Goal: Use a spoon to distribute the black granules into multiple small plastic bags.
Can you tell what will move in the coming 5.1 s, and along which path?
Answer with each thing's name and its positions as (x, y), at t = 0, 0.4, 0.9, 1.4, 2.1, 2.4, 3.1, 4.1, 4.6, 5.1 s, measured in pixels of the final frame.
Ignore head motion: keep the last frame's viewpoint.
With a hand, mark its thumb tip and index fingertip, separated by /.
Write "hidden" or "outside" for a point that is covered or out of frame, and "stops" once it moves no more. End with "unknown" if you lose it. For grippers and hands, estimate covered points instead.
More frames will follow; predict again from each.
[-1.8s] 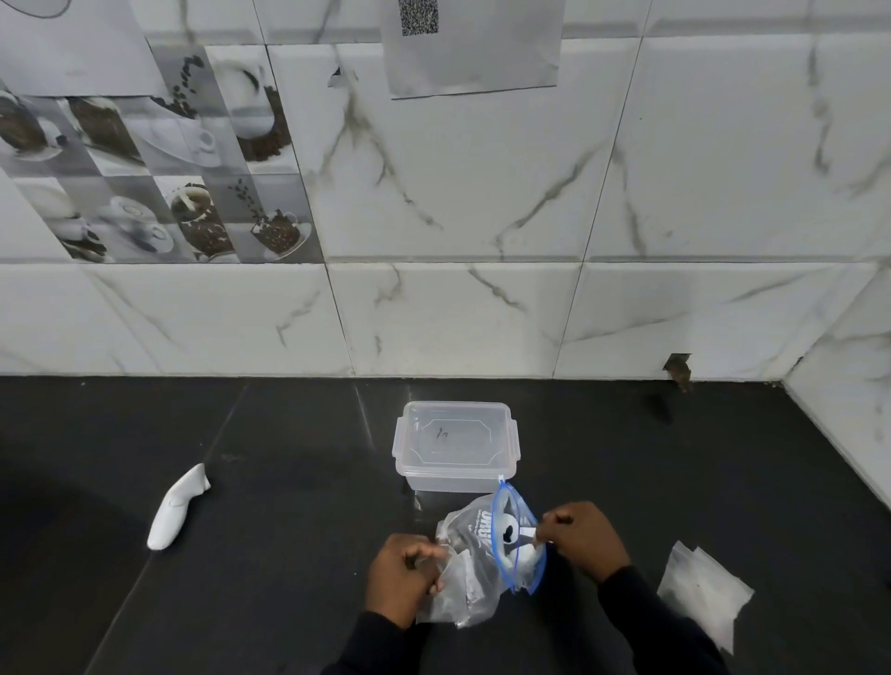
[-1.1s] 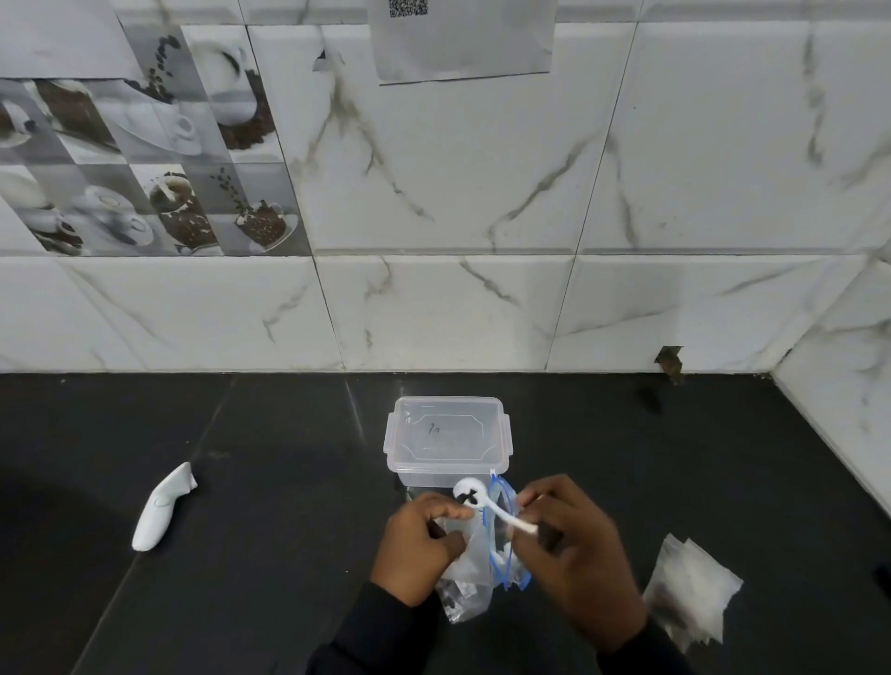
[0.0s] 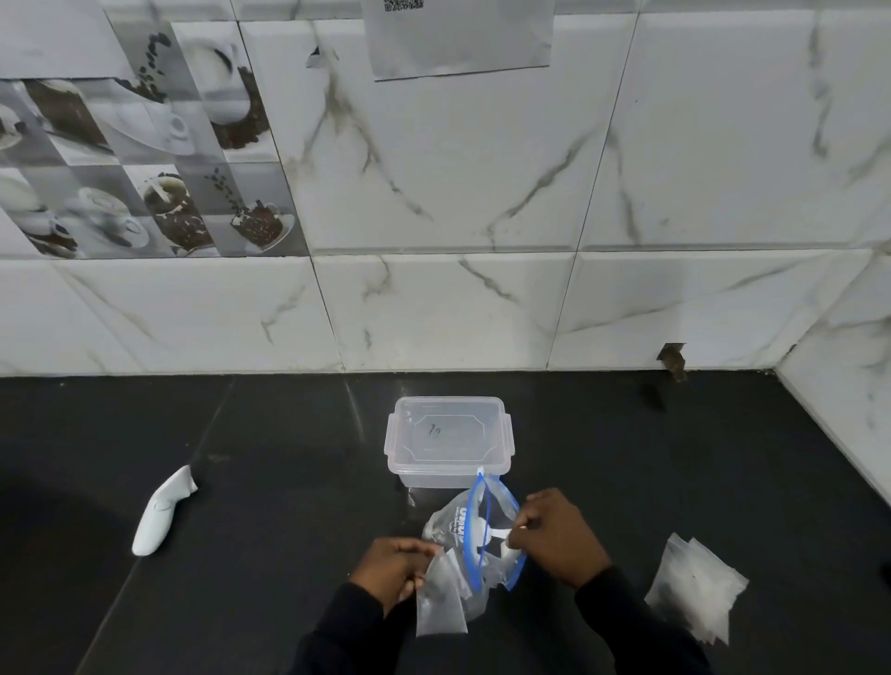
clear bag with blue zipper: (476, 536) (461, 545) (464, 540) (487, 545) (473, 540) (478, 540) stops
white plastic spoon: (496, 533) (477, 511) (485, 510) (492, 512) (501, 513) (537, 511) (483, 507) (535, 498) (482, 527) (496, 527)
small clear plastic bag: (440, 596) (431, 615) (435, 588) (444, 578) (436, 577) (439, 578) (463, 567) (437, 563) (450, 617) (440, 564)
left hand: (422, 576)/(440, 564) (425, 582)/(437, 580) (419, 557)/(440, 547) (441, 531)/(467, 513) (418, 561)/(431, 547) (427, 567)/(423, 551) (451, 537)/(464, 524) (426, 532)/(435, 508) (436, 590)/(448, 584) (414, 533)/(416, 514)
right hand: (512, 542)/(514, 546) (482, 528)/(485, 526) (487, 519)/(497, 527) (485, 525)/(470, 539) (524, 516)/(531, 533) (569, 513)/(565, 530) (509, 526)/(513, 540) (557, 522)/(553, 529) (485, 518)/(497, 525) (488, 515)/(490, 492)

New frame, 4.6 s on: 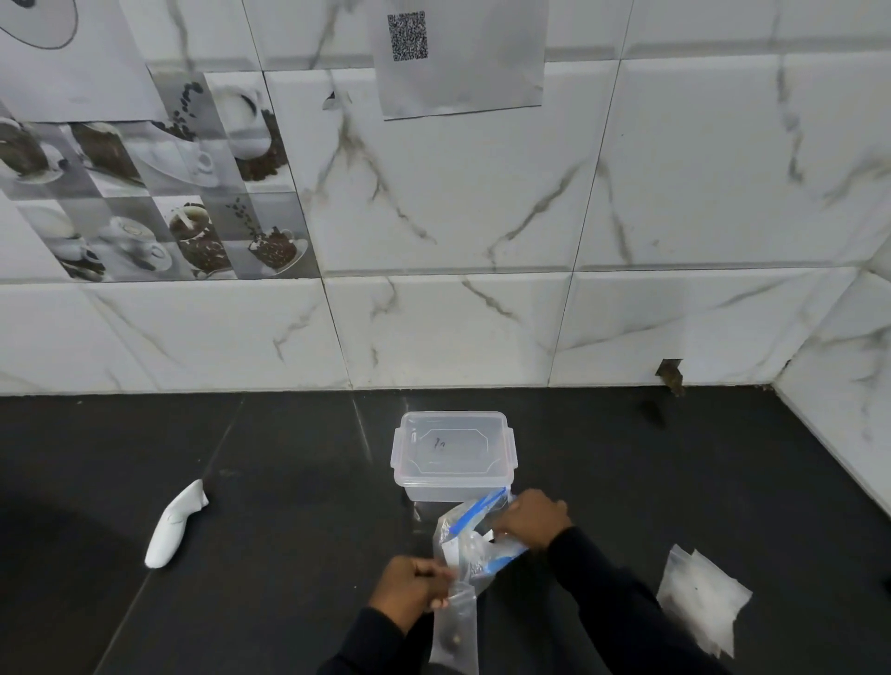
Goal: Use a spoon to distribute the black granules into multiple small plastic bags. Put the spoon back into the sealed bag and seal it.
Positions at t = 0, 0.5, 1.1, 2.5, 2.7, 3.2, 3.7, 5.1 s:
white plastic spoon: (486, 537) (500, 537) (500, 537) (500, 537) (500, 537) (500, 537) (470, 541) (557, 448)
small clear plastic bag: (455, 626) (445, 570) (532, 447) (703, 573) (705, 575) (685, 586) stops
left hand: (442, 598)/(453, 592) (420, 539)/(422, 520) (515, 449)/(515, 452) (681, 569)/(679, 575) (687, 565)/(662, 566) (522, 573)/(508, 523) (482, 569)/(463, 538) (453, 549)/(445, 559)
right hand: (488, 528)/(501, 536) (490, 518)/(493, 498) (543, 437)/(542, 448) (729, 590)/(736, 604) (735, 581)/(746, 585) (541, 533)/(511, 518) (495, 549)/(508, 563) (541, 475)/(547, 483)

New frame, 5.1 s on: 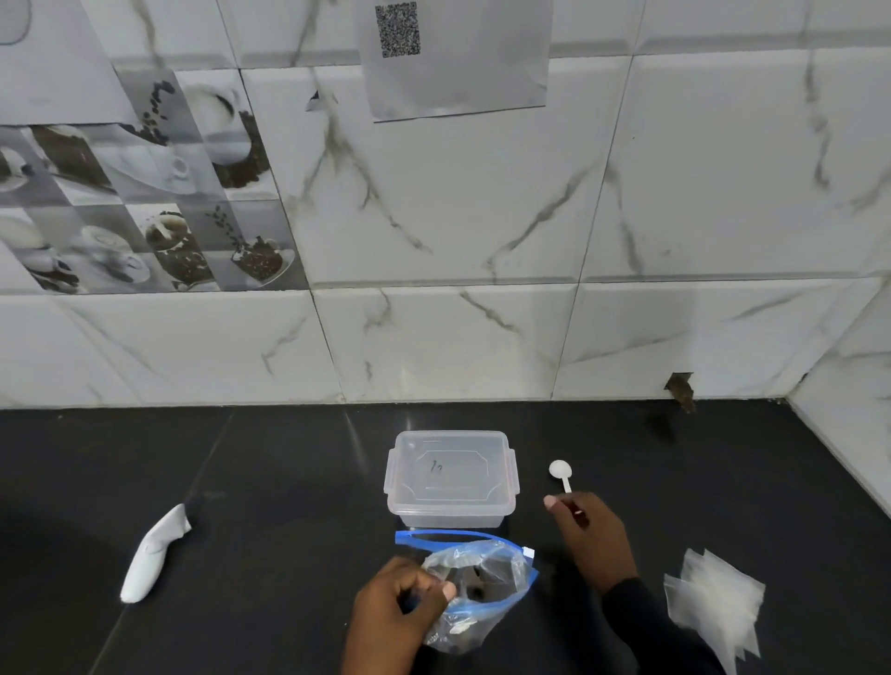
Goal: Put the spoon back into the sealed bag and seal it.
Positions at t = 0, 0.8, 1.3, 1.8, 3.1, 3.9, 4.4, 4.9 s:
clear bag with blue zipper: (473, 585) (460, 587) (460, 591) (472, 594) (472, 636) (482, 637) (497, 625) (508, 590)
white plastic spoon: (562, 477) (562, 497) stops
left hand: (449, 596)/(440, 609) (409, 580)/(397, 557) (389, 602)/(407, 588) (428, 598)/(420, 600) (504, 587)/(500, 567) (493, 571)/(497, 575) (476, 579)/(477, 584) (395, 572)/(414, 573)
right hand: (545, 506)/(551, 514) (517, 579)/(512, 561) (529, 570)/(519, 564) (536, 568)/(532, 564) (486, 597)/(494, 573) (498, 579)/(499, 588) (526, 568)/(524, 579) (595, 535)/(587, 539)

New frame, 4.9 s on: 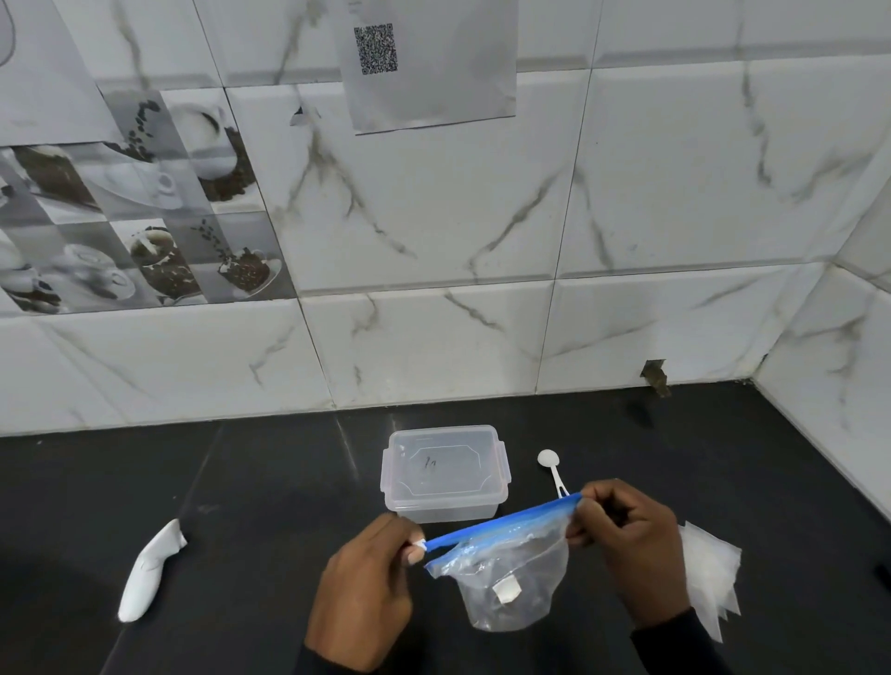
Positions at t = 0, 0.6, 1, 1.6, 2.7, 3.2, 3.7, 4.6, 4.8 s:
clear bag with blue zipper: (507, 568) (471, 552) (469, 551) (471, 533) (457, 588) (458, 591) (491, 603) (624, 482) (612, 482)
left hand: (400, 556)/(418, 554) (432, 527)/(440, 518) (401, 516)/(426, 511) (453, 559)/(452, 534) (410, 567)/(414, 579) (461, 615)/(455, 577) (475, 603)/(447, 570) (594, 494)/(587, 465) (561, 474)/(565, 451)
right hand: (584, 507)/(577, 511) (544, 487)/(532, 477) (525, 532)/(516, 555) (522, 519)/(516, 482) (501, 561)/(500, 570) (466, 629)/(460, 593) (494, 614)/(526, 574) (671, 477)/(659, 475) (649, 461)/(645, 438)

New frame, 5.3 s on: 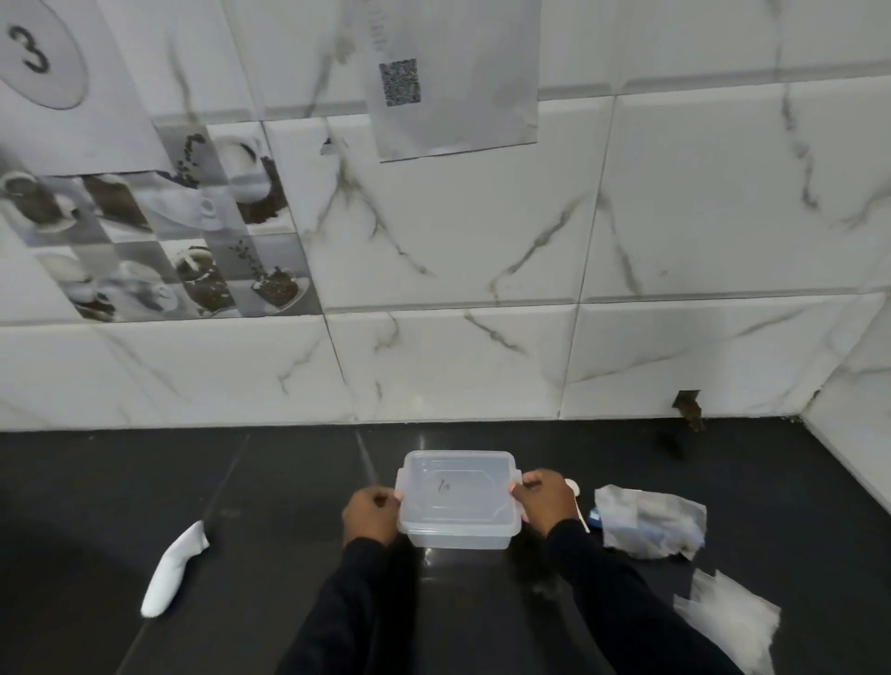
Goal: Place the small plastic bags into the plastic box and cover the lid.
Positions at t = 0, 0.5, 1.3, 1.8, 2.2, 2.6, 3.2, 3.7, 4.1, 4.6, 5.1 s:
clear plastic box: (459, 539) (480, 637) (481, 614) (476, 558) stops
clear plastic lid: (458, 491) (473, 582) (471, 560) outside outside outside stops
small clear plastic bag: (717, 633) (717, 633) (717, 633) (717, 633) (717, 633) (717, 633) (711, 636) (727, 630) (718, 621) (644, 612) (633, 585)
small clear plastic bag: hidden hidden hidden hidden hidden hidden hidden hidden (693, 589) (635, 582) (603, 561)
left hand: (400, 502)/(403, 505) (405, 605)/(407, 602) (422, 584)/(397, 573) outside outside (494, 674)/outside (714, 667)/(690, 640) (709, 644)/(701, 647) (694, 617)/(687, 622) (615, 599)/(620, 616) (593, 564)/(593, 585)
right hand: (511, 489)/(517, 496) (535, 578)/(542, 578) (542, 569)/(557, 550) outside/(567, 672) outside (649, 664)/(661, 652) outside (764, 667)/outside (723, 643)/(730, 631) (636, 615)/(642, 621) (635, 592)/(616, 572)

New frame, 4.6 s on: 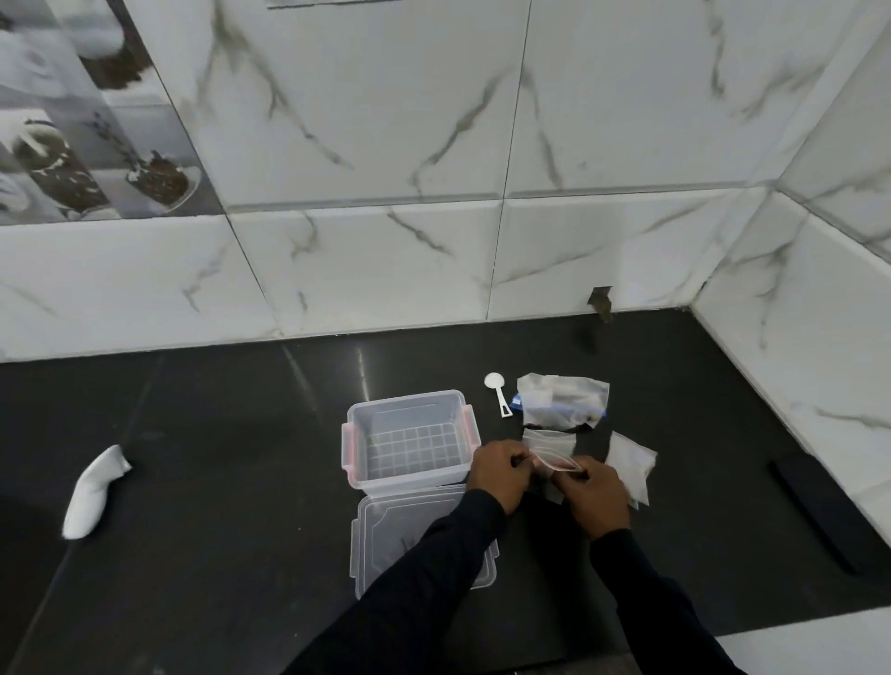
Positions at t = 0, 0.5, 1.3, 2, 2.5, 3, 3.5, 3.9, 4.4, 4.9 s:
clear plastic lid: (404, 536) (404, 536) (404, 536) (404, 536) (404, 536) (404, 536) (404, 536) (404, 536) (404, 536) (417, 556)
small clear plastic bag: (554, 468) (544, 448) (428, 446) (431, 442) (431, 442) (431, 442) (431, 442) hidden hidden hidden
small clear plastic bag: (547, 445) (520, 430) (400, 444) (390, 448) (390, 448) (390, 448) (390, 448) hidden hidden hidden
small clear plastic bag: (629, 465) (629, 465) (629, 465) (629, 465) (634, 463) (589, 452) (433, 367) (392, 439) (384, 446) (384, 446)
small clear plastic bag: hidden hidden hidden hidden (654, 481) (638, 474) (520, 368) (425, 433) stops
left hand: (531, 460)/(535, 473) (512, 433)/(512, 449) (390, 443)/(383, 405) (517, 401)/(508, 405) (632, 483)/(621, 483) (584, 453)/(578, 465) (424, 364)/(419, 389) (376, 437)/(378, 440) (341, 434)/(325, 454) (350, 514)/(355, 557)
right hand: (547, 470)/(552, 474) (548, 452)/(532, 440) (430, 423)/(429, 423) (571, 441)/(577, 454) (640, 496)/(646, 494) (630, 483)/(670, 489) (523, 378)/(533, 364) (434, 413)/(428, 416) (468, 417)/(473, 415) (480, 507)/(489, 532)

